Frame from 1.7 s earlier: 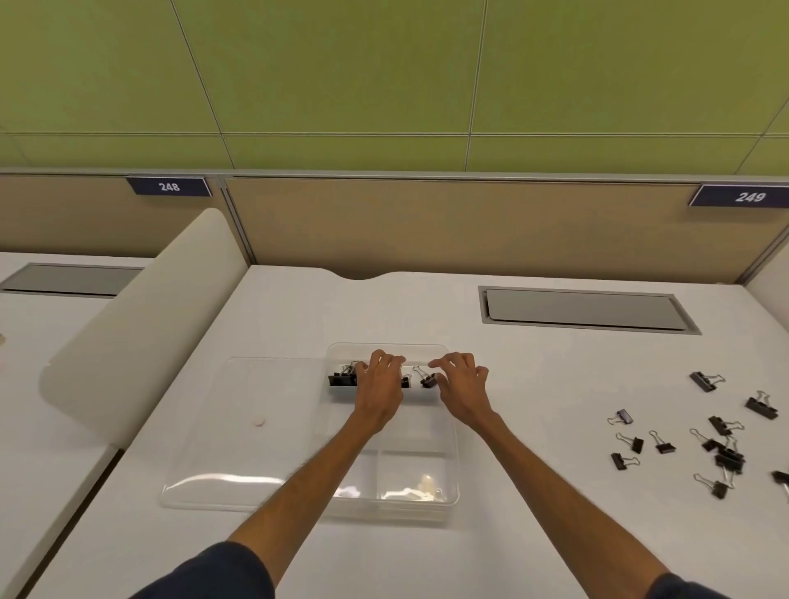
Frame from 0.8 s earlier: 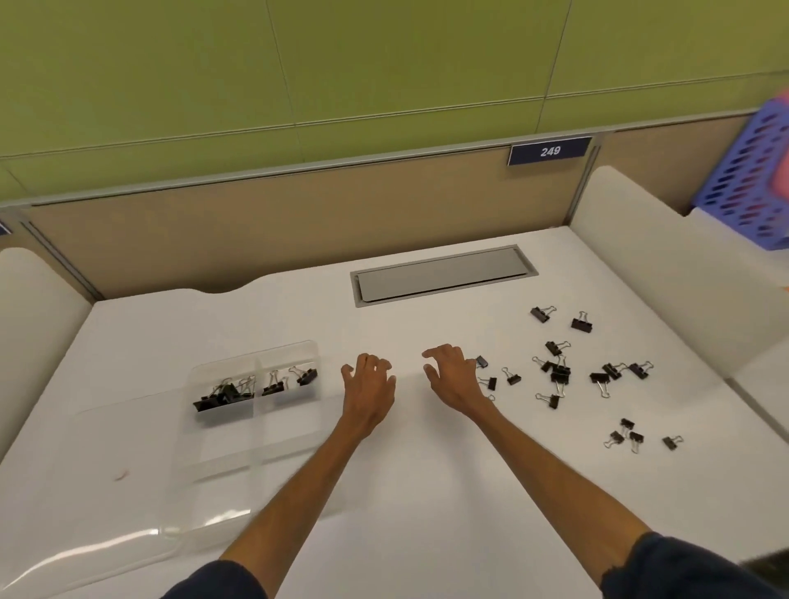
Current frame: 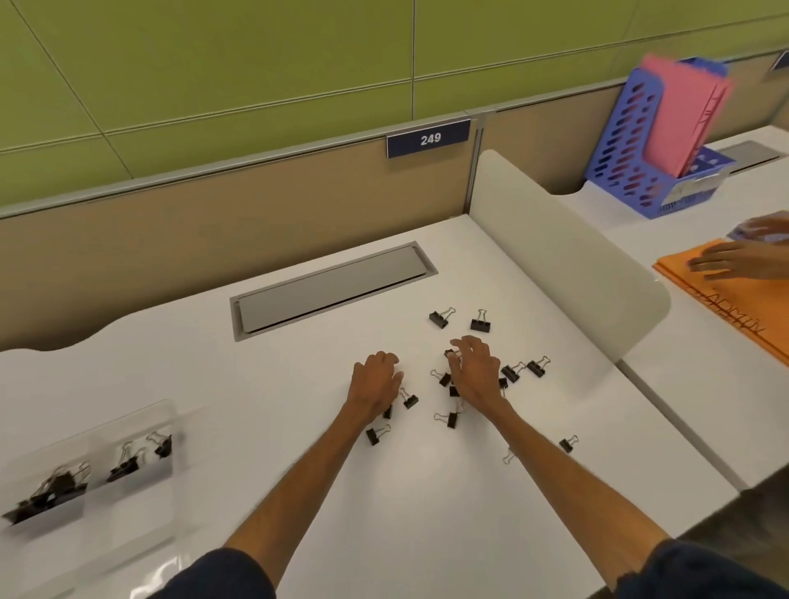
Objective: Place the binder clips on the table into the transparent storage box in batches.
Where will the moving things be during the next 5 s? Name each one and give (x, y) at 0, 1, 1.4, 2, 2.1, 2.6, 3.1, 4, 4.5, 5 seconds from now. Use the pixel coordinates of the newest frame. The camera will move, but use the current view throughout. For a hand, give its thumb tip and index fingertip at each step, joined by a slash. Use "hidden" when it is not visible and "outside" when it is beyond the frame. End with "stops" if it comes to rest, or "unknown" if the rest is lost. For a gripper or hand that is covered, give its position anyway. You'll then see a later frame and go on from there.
black binder clip: (439, 319) (441, 320) (438, 343) (396, 354) (385, 356) (305, 377) (184, 412) (98, 461) hidden hidden
black binder clip: (480, 325) (477, 323) (480, 337) (453, 346) (437, 348) (344, 365) (226, 390) (136, 454) hidden hidden
left hand: (397, 370)/(394, 359) (437, 340)/(442, 310) (432, 344)/(433, 336) (389, 362)/(393, 349) (380, 363)/(382, 349) (298, 386)/(300, 370) (174, 421)/(178, 404) (91, 475)/(95, 447) (92, 469)/(108, 449) (180, 449)/(193, 441)
right hand: (454, 355)/(454, 345) (477, 335)/(477, 314) (488, 346)/(477, 335) (454, 354)/(450, 336) (436, 357)/(434, 335) (344, 374)/(340, 361) (226, 395)/(224, 385) (139, 445)/(138, 427) (183, 424)/(168, 414) (257, 422)/(247, 411)

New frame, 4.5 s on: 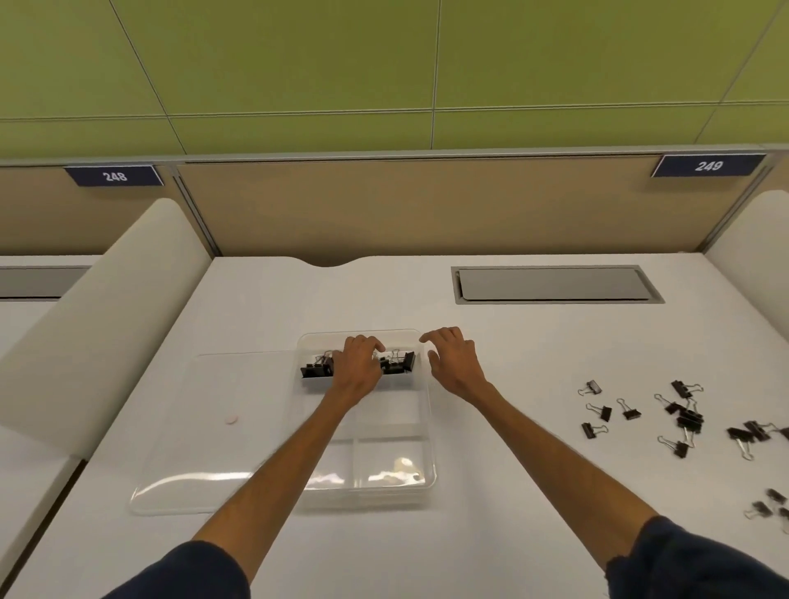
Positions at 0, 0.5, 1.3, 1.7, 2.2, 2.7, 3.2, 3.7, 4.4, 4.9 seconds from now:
black binder clip: (689, 424) (689, 424) (689, 424) (689, 424) (689, 424) (680, 420) (669, 417) (658, 421) (629, 404) (518, 374)
black binder clip: (690, 415) (690, 415) (690, 415) (690, 415) (690, 415) (690, 415) (689, 417) (690, 425) (650, 402) (539, 370)
left hand: (370, 362)/(380, 351) (436, 373)/(444, 371) (600, 409)/(592, 410) (689, 435)/(663, 424) (724, 437)/(678, 418) (683, 426)/(680, 414) (685, 424)/(670, 410) (661, 422)/(665, 419) (633, 410)/(641, 387) (522, 381)/(523, 353)
right hand: (436, 354)/(425, 342) (497, 376)/(488, 364) (680, 441)/(665, 426) (757, 459)/(738, 442) (757, 440)/(738, 425) (740, 429)/(719, 417) (698, 423)/(692, 409) (712, 435)/(696, 416) (665, 410)/(659, 396) (550, 382)/(539, 364)

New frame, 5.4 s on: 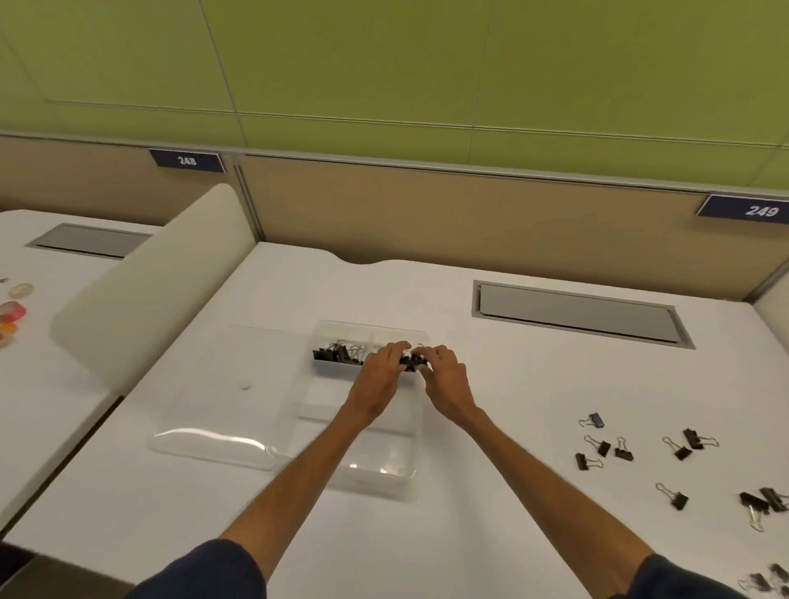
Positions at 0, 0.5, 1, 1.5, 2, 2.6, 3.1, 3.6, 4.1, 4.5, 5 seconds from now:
black binder clip: (404, 359) (314, 380) (306, 394) (308, 398) stops
black binder clip: (419, 359) (330, 382) (324, 404) stops
black binder clip: (773, 499) (773, 499) (773, 499) (773, 499) (773, 499) (773, 499) (773, 499) (764, 487) (756, 476) (726, 468) (718, 464)
left hand: (401, 366)/(407, 344) (312, 384)/(315, 357) (299, 398)/(312, 373) (313, 386)/(324, 377) (396, 378)/(397, 368) (519, 399)/(517, 392) (623, 425)/(620, 418) (675, 440)/(685, 425) (673, 439)/(691, 426) (696, 447)/(702, 426) (693, 443)/(683, 439)
right hand: (425, 366)/(414, 353) (331, 386)/(336, 361) (323, 396)/(325, 375) (366, 380)/(352, 368) (439, 384)/(431, 376) (575, 415)/(565, 407) (691, 452)/(678, 441) (774, 505)/(764, 484) (762, 479)/(750, 470) (732, 476)/(722, 459) (726, 478)/(711, 455)

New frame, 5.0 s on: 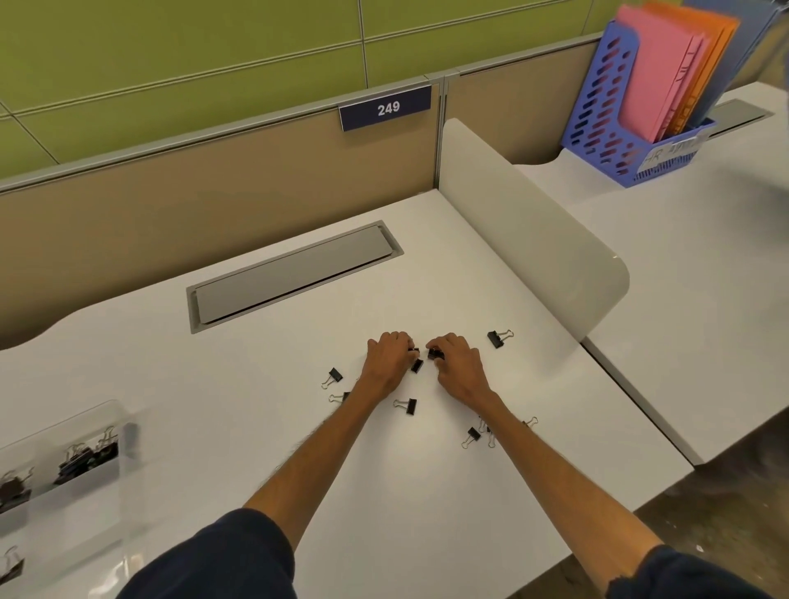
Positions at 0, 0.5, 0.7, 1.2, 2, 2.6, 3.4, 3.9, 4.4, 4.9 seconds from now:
black binder clip: (414, 352) (382, 349) (349, 345) (236, 379) (83, 491) outside hidden hidden hidden hidden
black binder clip: (435, 353) (405, 340) (380, 340) (274, 362) (113, 445) (22, 530) (21, 541) (20, 548) stops
left hand: (412, 348)/(408, 347) (382, 353)/(382, 344) (346, 359)/(349, 342) (230, 397)/(233, 377) (20, 512)/(29, 494) outside outside (83, 487)/(94, 487) (222, 444)/(224, 432) (302, 428)/(308, 416)
right hand: (443, 361)/(430, 348) (413, 353)/(399, 338) (387, 353)/(372, 338) (282, 377)/(260, 368) (104, 464)/(74, 461) outside (50, 516)/(13, 510) (171, 445)/(153, 439) (291, 412)/(279, 403) (377, 398)/(365, 390)

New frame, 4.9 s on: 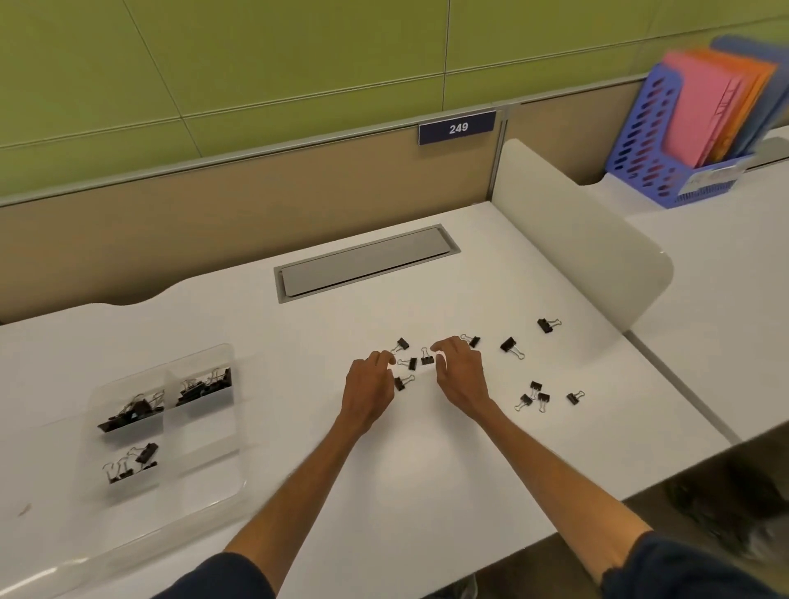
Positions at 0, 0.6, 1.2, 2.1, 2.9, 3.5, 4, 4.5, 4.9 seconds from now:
black binder clip: (508, 345) (508, 345) (510, 346) (503, 348) (471, 339) (353, 346) (245, 370) (140, 431) (121, 464)
black binder clip: (545, 325) (545, 325) (546, 326) (535, 338) (498, 338) (373, 341) (270, 361) (161, 414) (146, 451)
left hand: (382, 376)/(389, 367) (453, 354)/(460, 346) (489, 347)/(517, 335) (509, 350)/(502, 349) (473, 343)/(470, 336) (351, 353)/(348, 342) (244, 378)/(239, 369) (139, 440)/(132, 431) (97, 487)/(103, 463)
right hand: (446, 359)/(436, 352) (532, 345)/(524, 342) (542, 339)/(549, 326) (543, 344)/(535, 335) (509, 343)/(496, 332) (378, 345)/(368, 340) (276, 365)/(267, 358) (163, 420)/(156, 404) (148, 435)/(141, 423)

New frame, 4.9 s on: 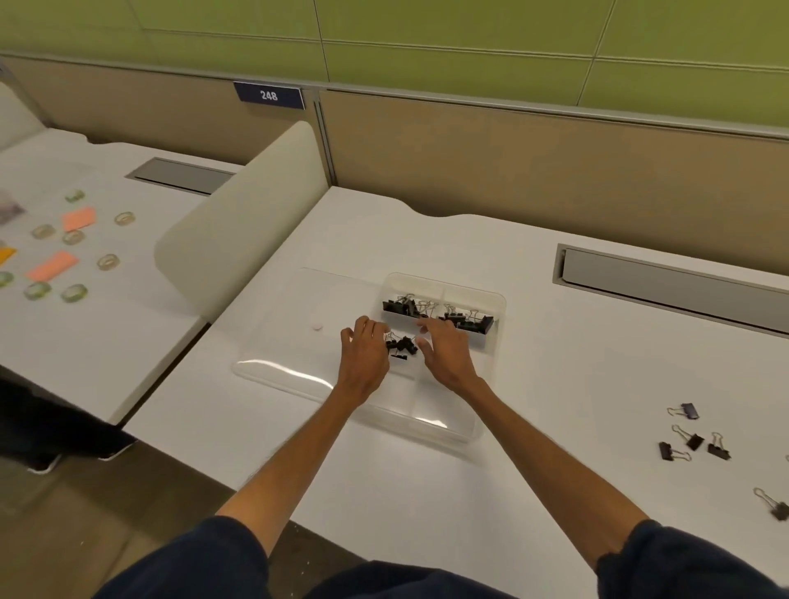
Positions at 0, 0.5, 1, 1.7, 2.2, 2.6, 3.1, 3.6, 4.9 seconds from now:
black binder clip: (666, 451) (666, 451) (666, 451) (666, 451) (666, 451) (666, 451) (674, 451) (661, 443) (587, 381)
black binder clip: (694, 441) (694, 441) (694, 441) (694, 441) (694, 441) (694, 441) (694, 441) (687, 444) (605, 391)
left hand: (373, 351)/(382, 336) (414, 346)/(425, 335) (514, 359)/(516, 352) (627, 423)/(628, 414) (647, 444)/(664, 430) (659, 448)/(676, 435) (670, 449)/(672, 441) (669, 454)/(663, 434) (589, 388)/(588, 382)
right hand: (421, 337)/(418, 324) (468, 342)/(460, 330) (573, 369)/(562, 362) (702, 450)/(687, 426) (726, 479)/(708, 446) (743, 486)/(722, 444) (724, 469)/(694, 435) (698, 457)/(686, 440) (622, 405)/(606, 388)

